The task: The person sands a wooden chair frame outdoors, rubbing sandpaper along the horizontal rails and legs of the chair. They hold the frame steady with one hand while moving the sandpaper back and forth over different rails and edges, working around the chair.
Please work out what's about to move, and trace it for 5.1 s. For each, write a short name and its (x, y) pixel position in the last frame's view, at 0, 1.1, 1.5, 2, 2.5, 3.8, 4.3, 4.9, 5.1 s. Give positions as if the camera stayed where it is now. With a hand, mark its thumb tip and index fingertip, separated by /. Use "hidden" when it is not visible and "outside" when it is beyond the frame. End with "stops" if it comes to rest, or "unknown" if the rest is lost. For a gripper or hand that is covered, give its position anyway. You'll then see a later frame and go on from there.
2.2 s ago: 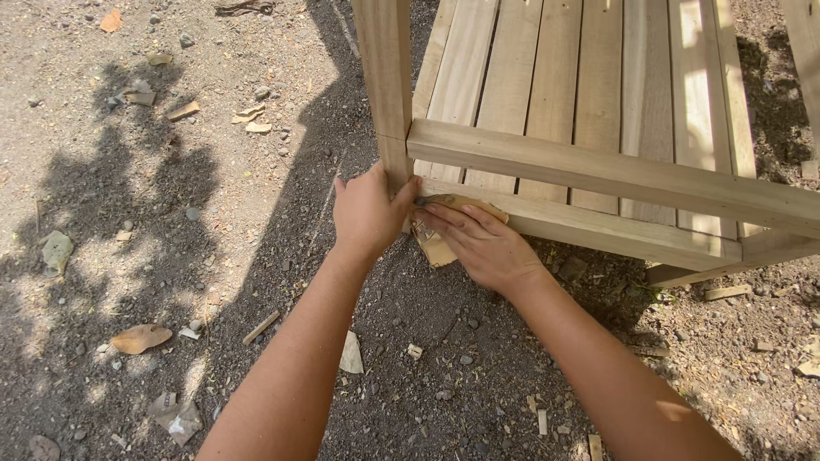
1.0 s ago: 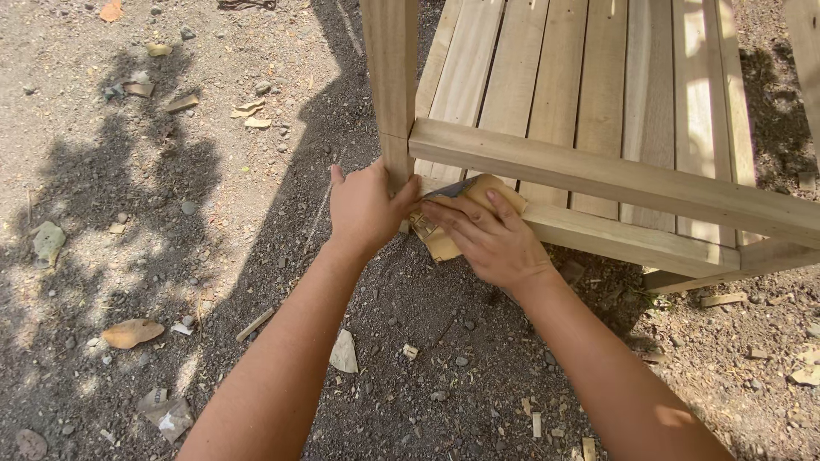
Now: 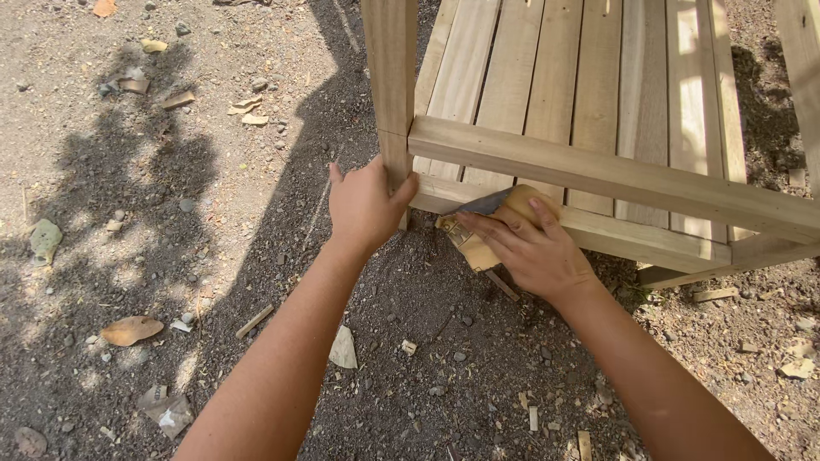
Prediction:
black sandpaper sheet with tan backing: (493, 223) (690, 290) (575, 257) (601, 275) (627, 280) (676, 319) (681, 312) (703, 309) (753, 294)
left hand: (414, 178)/(395, 177) (434, 232)/(407, 181) (473, 241)/(514, 166) (455, 247)/(505, 172) (458, 247)/(505, 170) (498, 239)/(550, 176) (495, 240)/(542, 175) (495, 239)/(544, 170) (492, 246)/(542, 172)
right hand: (494, 241)/(459, 218) (644, 311)/(691, 282) (573, 238)/(591, 246) (616, 259)/(629, 253) (622, 268)/(638, 267) (668, 307)/(651, 290) (699, 317)/(680, 297) (722, 304)/(702, 284) (749, 290)/(724, 265)

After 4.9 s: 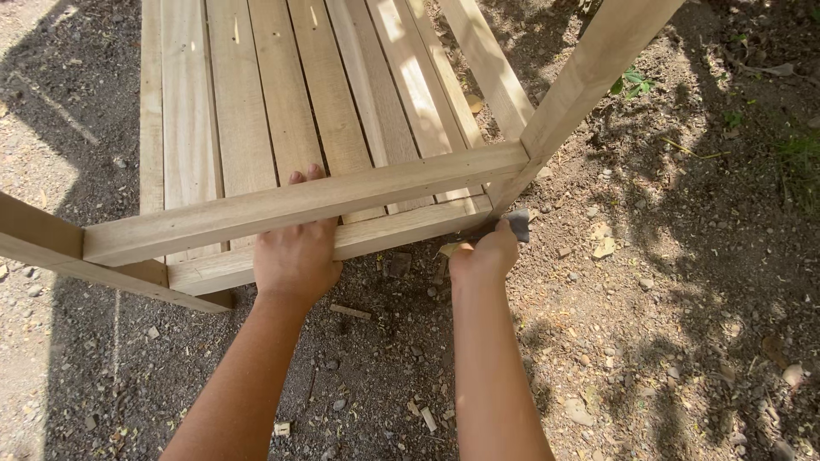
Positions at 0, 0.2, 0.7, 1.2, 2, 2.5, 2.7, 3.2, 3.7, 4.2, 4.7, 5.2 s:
black sandpaper sheet with tan backing: (507, 227) (517, 202) (547, 180) (535, 141) (413, 264) (459, 238) (455, 243) (449, 244) (486, 293) (506, 209) (476, 235) (442, 132)
left hand: (318, 254)/(325, 175) (318, 262)/(324, 177) (321, 256)/(328, 176) (323, 252)/(335, 179) (409, 264)/(411, 264) (468, 231)/(467, 234) (472, 241)/(473, 244) (460, 257)/(456, 249) (479, 303)/(481, 282) (421, 247)/(430, 188) (420, 272)/(428, 192) (348, 281)/(365, 259)
right hand: (514, 218)/(501, 207) (509, 202)/(494, 189) (531, 172)/(509, 167) (493, 155)/(474, 153) (453, 238)/(439, 239) (485, 250)/(473, 205) (486, 260)/(468, 208) (486, 262)/(469, 213) (505, 293)/(489, 267) (496, 230)/(491, 229) (482, 245)/(470, 233) (451, 189)/(445, 129)

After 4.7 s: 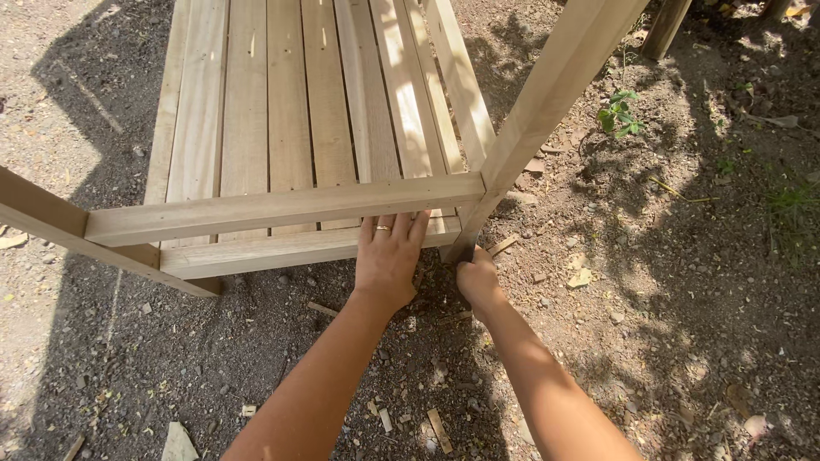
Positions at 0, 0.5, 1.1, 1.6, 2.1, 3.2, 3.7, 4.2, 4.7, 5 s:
black sandpaper sheet with tan backing: (466, 254) (431, 157) (404, 166) hidden hidden hidden hidden hidden hidden hidden
left hand: (406, 284)/(421, 209) (334, 286)/(353, 266) (151, 211)/(139, 222) unknown
right hand: (470, 264)/(462, 251) (435, 211)/(434, 155) (377, 188)/(390, 164) unknown

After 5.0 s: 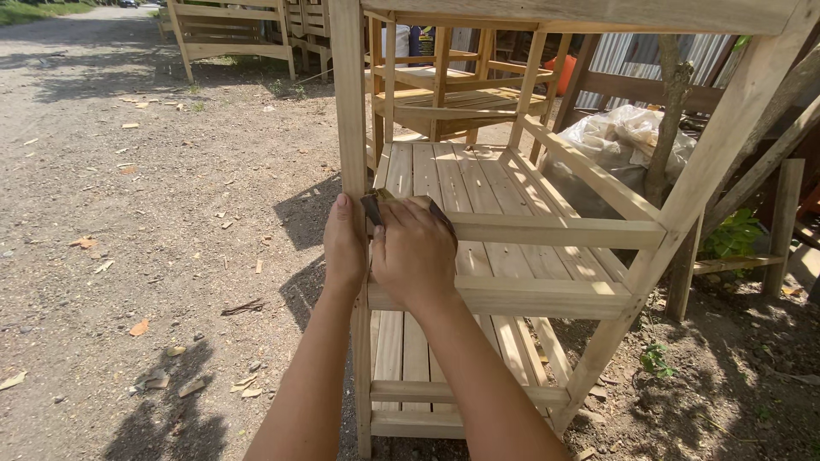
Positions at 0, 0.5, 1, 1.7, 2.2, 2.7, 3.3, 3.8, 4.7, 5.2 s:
black sandpaper sheet with tan backing: (395, 207) (399, 211) (426, 221) (478, 216) (601, 226) (550, 222) (607, 218) (627, 216) (600, 213) (555, 226)
left hand: (338, 197)/(366, 206) (338, 194)/(368, 202) (336, 198)/(363, 207) (420, 200)/(416, 207) (415, 207)/(411, 215) (410, 205)/(407, 213) (475, 194)/(450, 220) (483, 205)/(459, 239) (478, 204)/(451, 228) (479, 203)/(451, 229)
right hand: (377, 227)/(382, 207) (371, 235)/(373, 206) (401, 247)/(410, 199) (458, 221)/(459, 217) (548, 238)/(552, 221) (539, 237)/(540, 217) (582, 234)/(583, 228) (611, 229)/(613, 229) (577, 231)/(574, 229) (544, 226)/(543, 219)

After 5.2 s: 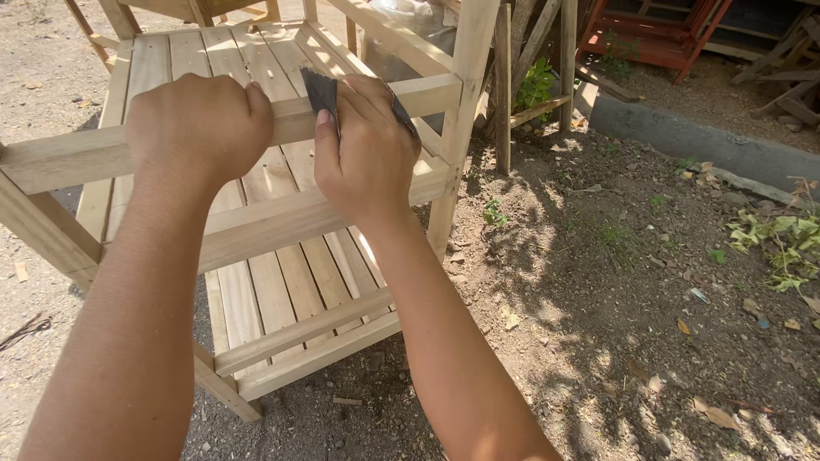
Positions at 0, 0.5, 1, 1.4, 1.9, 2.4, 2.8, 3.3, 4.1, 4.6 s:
black sandpaper sheet with tan backing: (341, 97) (345, 77) (366, 91) (344, 64) (340, 93) (307, 73) (281, 94) (335, 85) (126, 233) (54, 152)
left hand: (246, 88)/(228, 134) (257, 82)/(245, 132) (266, 77)/(253, 128) (269, 76)/(259, 122) (272, 75)/(266, 119) (276, 83)/(267, 126) outside (22, 123)/(113, 130) outside/(64, 194) (95, 167)/(7, 126)
right hand: (325, 100)/(325, 92) (330, 101)/(331, 96) (344, 93)/(348, 66) (336, 95)/(341, 100) (315, 89)/(310, 74) (302, 104)/(302, 101) (262, 120)/(255, 78) (307, 109)/(312, 59) (161, 232)/(156, 239) (157, 178)/(163, 165)

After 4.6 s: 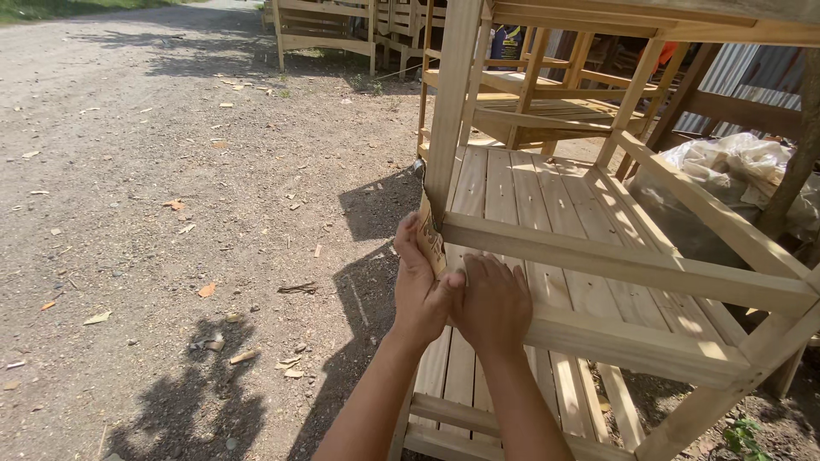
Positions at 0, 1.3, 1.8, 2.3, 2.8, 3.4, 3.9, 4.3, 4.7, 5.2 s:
black sandpaper sheet with tan backing: (430, 239) (433, 260) (414, 274) (417, 291) (414, 311) (415, 281) (414, 316) (412, 345) (418, 276) (411, 304)
left hand: (447, 258)/(417, 217) (425, 269)/(420, 238) (413, 272)/(409, 275) (418, 281)/(422, 270) (419, 299)/(410, 272) (418, 280)/(406, 248) (417, 307)/(412, 284) (414, 333)/(407, 303) (412, 281)/(406, 253) (404, 298)/(397, 271)
right hand: (463, 271)/(468, 263) (461, 283)/(465, 277) stops

